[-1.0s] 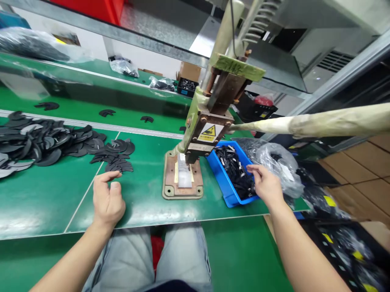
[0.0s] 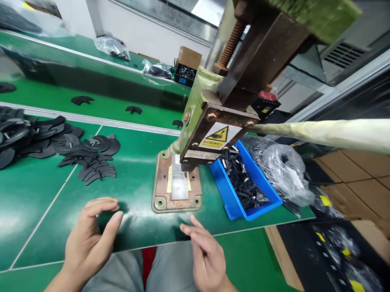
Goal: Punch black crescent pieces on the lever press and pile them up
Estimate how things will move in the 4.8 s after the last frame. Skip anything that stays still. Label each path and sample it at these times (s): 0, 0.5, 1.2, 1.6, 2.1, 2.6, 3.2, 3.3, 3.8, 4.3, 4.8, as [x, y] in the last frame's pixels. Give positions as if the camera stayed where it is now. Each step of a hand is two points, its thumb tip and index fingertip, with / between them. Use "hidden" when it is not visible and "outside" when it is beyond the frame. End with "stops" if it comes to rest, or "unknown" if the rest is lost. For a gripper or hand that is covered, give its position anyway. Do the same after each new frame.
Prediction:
cream press lever handle: [329, 133] [329, 133] [329, 133] [329, 133] [365, 128] [257, 187] [257, 181] stops
narrow black strip: [185, 238] [166, 255] outside outside [182, 187] [180, 182] stops
black crescent piece: hidden hidden hidden hidden hidden hidden hidden hidden [92, 181] [99, 198] [103, 199]
left hand: [119, 211]/[115, 205] [161, 252]/[166, 241] outside/[166, 288] [176, 291]/[172, 268] [176, 178]/[175, 179] [175, 177]/[177, 175] [106, 179]/[98, 173] [106, 178]/[99, 175] [85, 178]/[83, 173] [100, 195]/[98, 188] [104, 207]/[104, 195]
right hand: [196, 242]/[193, 234] [183, 239]/[185, 226] [185, 283]/[182, 280] [191, 287]/outside unknown

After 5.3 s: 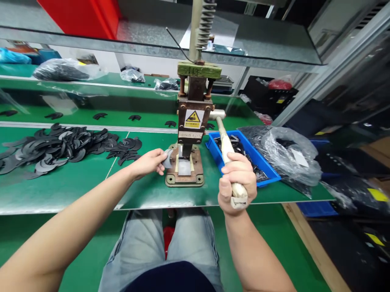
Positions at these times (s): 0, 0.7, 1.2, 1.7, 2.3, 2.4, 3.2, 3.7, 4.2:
cream press lever handle: [227, 148] [229, 149] [225, 145] [225, 145] [224, 146] [225, 146] [224, 146] [224, 146] [261, 96]
black crescent piece: [168, 158] [181, 158] [182, 157] [182, 157] [182, 157] [182, 157] [182, 157] [182, 157] [174, 166]
black crescent piece: hidden hidden hidden [148, 154] [162, 161] [165, 157] [176, 153] [176, 156] [167, 166]
left hand: [172, 154]/[163, 159] [188, 158]/[182, 157] [153, 163]/[155, 159] [146, 155]/[146, 154] [163, 160]/[162, 156] [166, 161]/[163, 157] [181, 156]/[175, 157] [181, 157]/[177, 158] [172, 164]/[162, 168]
right hand: [221, 177]/[225, 179] [223, 178]/[226, 178] [221, 175]/[227, 177] [221, 174]/[227, 177] [221, 176]/[228, 178] [221, 176]/[228, 179] [221, 175]/[227, 178] [225, 172]/[230, 173] [205, 161]/[208, 153]

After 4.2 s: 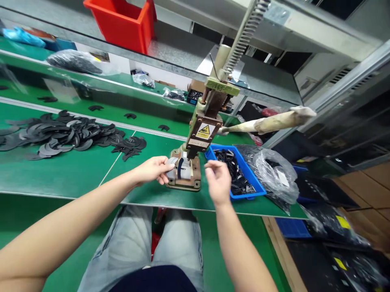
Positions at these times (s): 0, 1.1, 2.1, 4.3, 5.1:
black crescent piece: [180, 168] [174, 193] [197, 195] hidden hidden
black crescent piece: [173, 167] [179, 182] [199, 194] hidden hidden
narrow black strip: hidden hidden hidden [170, 193] [166, 211]
left hand: [179, 166]/[168, 169] [178, 186]/[165, 193] [179, 193]/[174, 198] [168, 201]/[170, 190] [164, 216]/[167, 209]
right hand: [208, 167]/[211, 161] [179, 194]/[177, 192] [204, 187]/[202, 187] unknown

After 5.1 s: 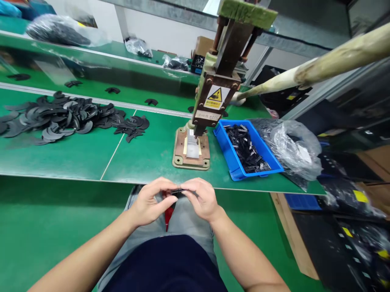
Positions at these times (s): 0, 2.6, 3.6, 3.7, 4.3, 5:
cream press lever handle: [302, 75] [247, 129] [248, 134] [247, 132] [248, 134] [247, 130]
narrow black strip: [175, 191] [194, 141] [194, 141] [194, 141] hidden hidden
black crescent piece: hidden [156, 130] [179, 141] [177, 139] [193, 138] [194, 140]
left hand: [174, 196]/[177, 189] [154, 138]/[152, 133] [179, 145]/[175, 146] [179, 144]/[174, 144] [195, 141]/[189, 140] [177, 133]/[175, 133]
right hand: [185, 192]/[181, 187] [244, 154]/[245, 159] [243, 159]/[245, 163] stops

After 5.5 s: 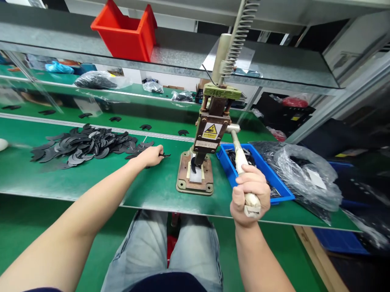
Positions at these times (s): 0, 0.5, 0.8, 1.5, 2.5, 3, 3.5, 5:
cream press lever handle: [241, 159] [240, 160] [239, 160] [240, 159] [275, 116] [276, 121] stops
black crescent piece: [194, 165] [194, 165] [194, 165] [194, 165] [194, 165] [189, 197] [190, 204] [213, 188]
black crescent piece: [165, 155] [178, 161] [187, 158] [188, 162] [187, 164] [182, 188] [184, 195] [212, 187]
left hand: [162, 158]/[163, 155] [183, 161]/[177, 163] [194, 161]/[188, 164] [195, 164]/[189, 165] [195, 164]/[189, 167] [187, 189]/[180, 195] [190, 199]/[186, 202] [186, 200]/[180, 204]
right hand: [236, 185]/[240, 190] [235, 186]/[240, 189] [234, 186]/[240, 189] [235, 187]/[241, 190] [282, 141]/[308, 102] [183, 196]/[186, 193] [188, 199]/[190, 202] [218, 184]/[215, 183]

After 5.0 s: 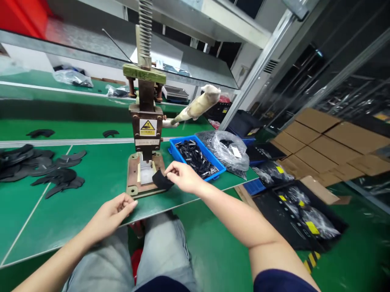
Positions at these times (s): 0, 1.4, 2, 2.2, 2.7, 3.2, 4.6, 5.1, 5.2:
cream press lever handle: [190, 111] [190, 111] [190, 111] [190, 111] [190, 111] [190, 111] [175, 144] stops
narrow black strip: hidden [194, 166] [193, 164] [155, 195] [142, 212] [143, 220] [139, 163] stops
left hand: [138, 202]/[133, 208] [140, 208]/[136, 212] [136, 204]/[134, 207] [144, 211]/[145, 198] [139, 219]/[142, 212] [145, 218]/[139, 223] [117, 169]/[119, 165] [80, 169]/[66, 162] [80, 170]/[73, 162]
right hand: [168, 175]/[165, 175] [190, 170]/[192, 167] [189, 165]/[188, 163] [161, 188]/[161, 191] [148, 201]/[150, 209] [141, 210]/[143, 217] [178, 170]/[180, 174] stops

